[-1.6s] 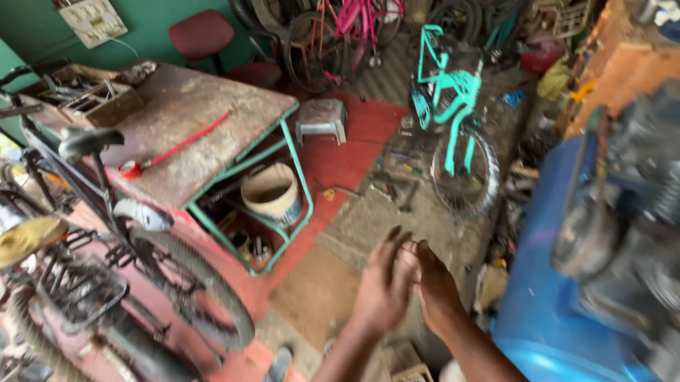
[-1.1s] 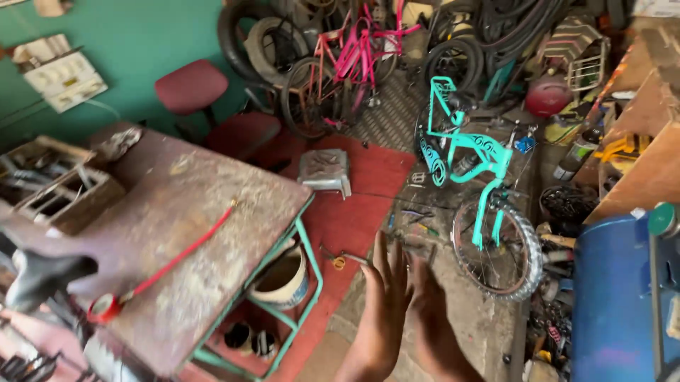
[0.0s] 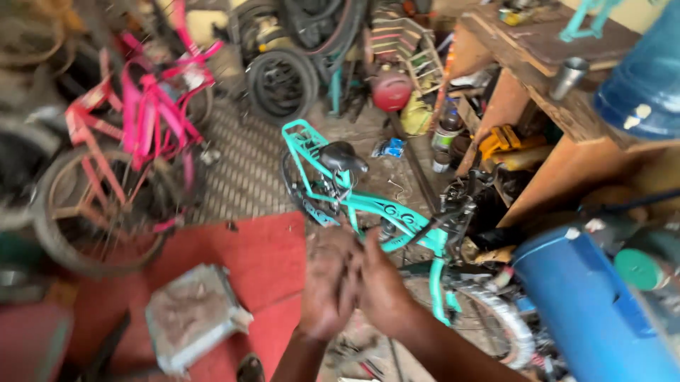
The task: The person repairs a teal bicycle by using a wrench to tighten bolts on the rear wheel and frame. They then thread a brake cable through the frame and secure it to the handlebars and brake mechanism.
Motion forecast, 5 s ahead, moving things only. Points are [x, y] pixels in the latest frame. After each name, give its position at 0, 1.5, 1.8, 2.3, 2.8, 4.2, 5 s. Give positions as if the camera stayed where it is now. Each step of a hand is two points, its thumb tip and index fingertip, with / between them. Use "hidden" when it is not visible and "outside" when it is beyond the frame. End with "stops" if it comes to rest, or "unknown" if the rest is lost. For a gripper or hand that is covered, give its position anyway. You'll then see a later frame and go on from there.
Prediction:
left hand: [359, 265]/[356, 239] [298, 141]/[306, 156] [324, 202]/[325, 206] [324, 236]/[333, 235] [314, 247]/[330, 246] [313, 299]/[332, 297] [293, 213]/[296, 215]
right hand: [377, 232]/[335, 230] [349, 184]/[346, 189] [346, 220]/[349, 222] [392, 238]/[399, 241] [395, 268]/[406, 276] [373, 357]/[382, 332] [295, 229]/[300, 228]

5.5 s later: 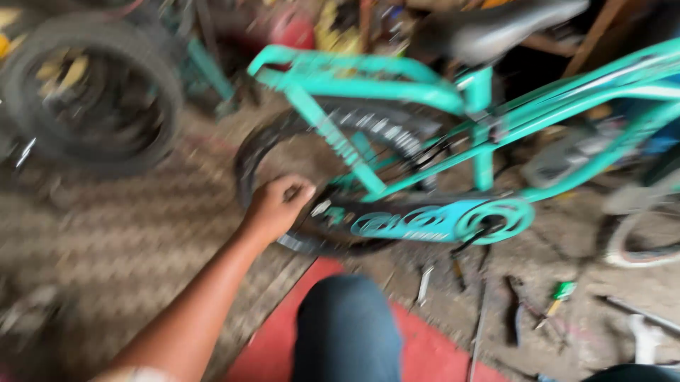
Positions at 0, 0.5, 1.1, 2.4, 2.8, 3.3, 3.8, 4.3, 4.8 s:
small black brake pad: outside outside [274, 271] [449, 150] [457, 148] [449, 152] [442, 157] [396, 163] [408, 170]
left hand: [310, 189]/[307, 188] [240, 369]/[234, 359] [270, 272]/[266, 267] [461, 143]/[464, 126] [466, 144]/[471, 128] [462, 144]/[468, 130] [466, 146]/[451, 145] [405, 142]/[397, 160] [408, 151]/[405, 163]
right hand: [421, 303]/[414, 273] [245, 287]/[243, 264] [357, 199]/[358, 185] [467, 148]/[463, 149] [474, 143]/[474, 144] [469, 148]/[465, 151] [471, 147]/[468, 146] [456, 153]/[455, 152] [445, 164]/[448, 160]

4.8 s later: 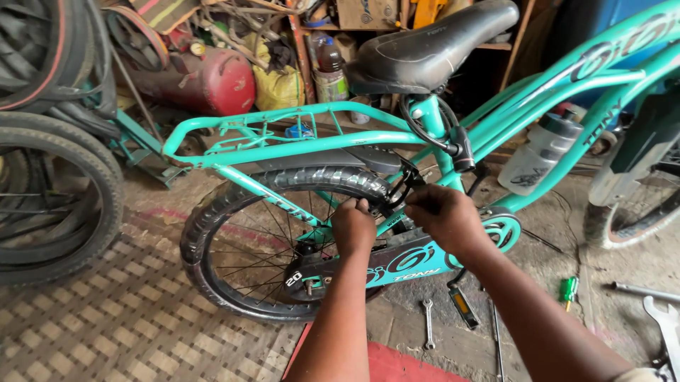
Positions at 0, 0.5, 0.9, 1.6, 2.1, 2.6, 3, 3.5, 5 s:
left hand: [363, 199]/[364, 212] [368, 202]/[356, 200] [373, 205]/[366, 201] [374, 206]/[369, 205] [375, 206]/[369, 204] [363, 211]/[367, 212] stops
right hand: [409, 211]/[411, 204] [397, 217]/[399, 207] [389, 218]/[394, 210] [381, 218]/[389, 213] [385, 226]/[390, 223] [375, 224]/[385, 222] [375, 224]/[383, 224] [374, 222]/[385, 222] [375, 221]/[380, 217]

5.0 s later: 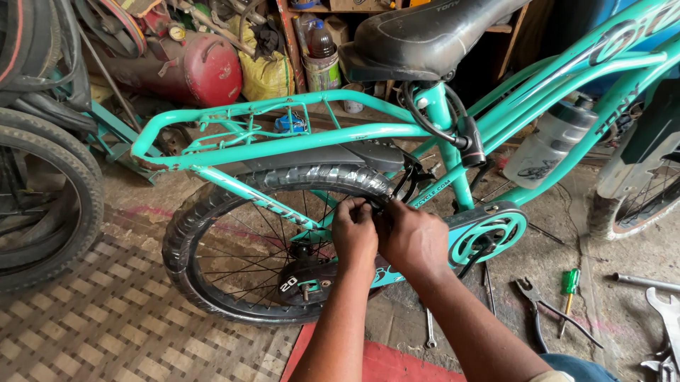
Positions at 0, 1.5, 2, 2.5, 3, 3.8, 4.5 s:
small silver wrench: [429, 325] [429, 325] [567, 247] [498, 200] [539, 204] [565, 174] [492, 194]
left hand: [367, 206]/[366, 203] [433, 212]/[406, 175] [428, 203]/[402, 158] [432, 173]/[399, 154] [413, 149]/[399, 153] [424, 201]/[403, 140] [417, 191]/[418, 148]
right hand: [379, 216]/[384, 212] [435, 329]/[442, 324] [540, 231]/[531, 235] [474, 199]/[461, 191] [514, 190]/[496, 194] [546, 156]/[506, 154] [468, 194]/[462, 189]

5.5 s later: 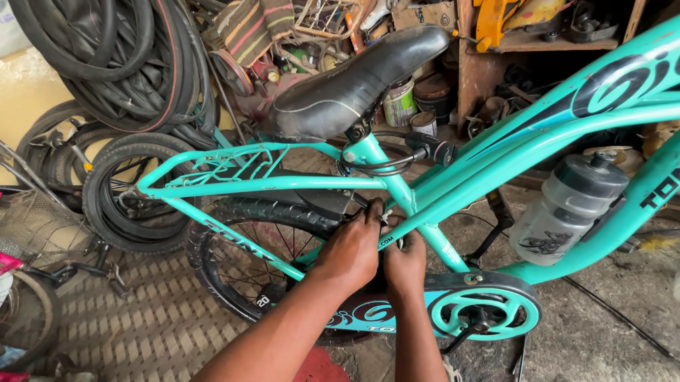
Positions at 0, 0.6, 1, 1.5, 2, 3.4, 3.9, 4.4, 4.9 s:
small silver wrench: [397, 236] [398, 239] [398, 241] [397, 242] [399, 243] [425, 267] [433, 239] [397, 269] [435, 253]
left hand: [365, 238]/[374, 201] [363, 240]/[372, 201] [363, 240]/[373, 200] [365, 242]/[372, 201] [365, 236]/[371, 227] [360, 248]/[382, 203] [359, 251]/[380, 206] [358, 249]/[377, 204] [358, 255]/[377, 204]
right hand: [387, 228]/[386, 223] [384, 227]/[386, 223] [383, 231]/[386, 222] [383, 229]/[384, 226] [383, 236]/[388, 222] [422, 250]/[416, 252] [424, 229]/[420, 233] [393, 261]/[398, 257] [434, 237]/[430, 240]

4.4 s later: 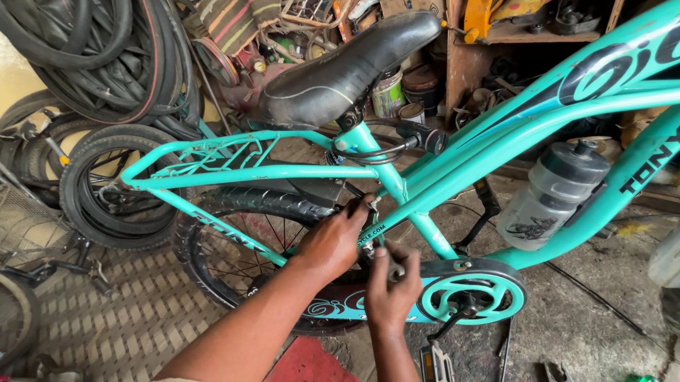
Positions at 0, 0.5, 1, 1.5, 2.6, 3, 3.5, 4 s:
small silver wrench: [387, 258] [424, 241] [409, 248] [397, 257] [383, 267] [424, 234] [380, 264] [394, 262]
right hand: [383, 250]/[387, 246] [423, 225]/[419, 229] [405, 232]/[407, 234] [393, 250]/[398, 249] [375, 255]/[385, 250] [416, 225]/[418, 226] [372, 251]/[384, 247] [387, 249]/[393, 246]

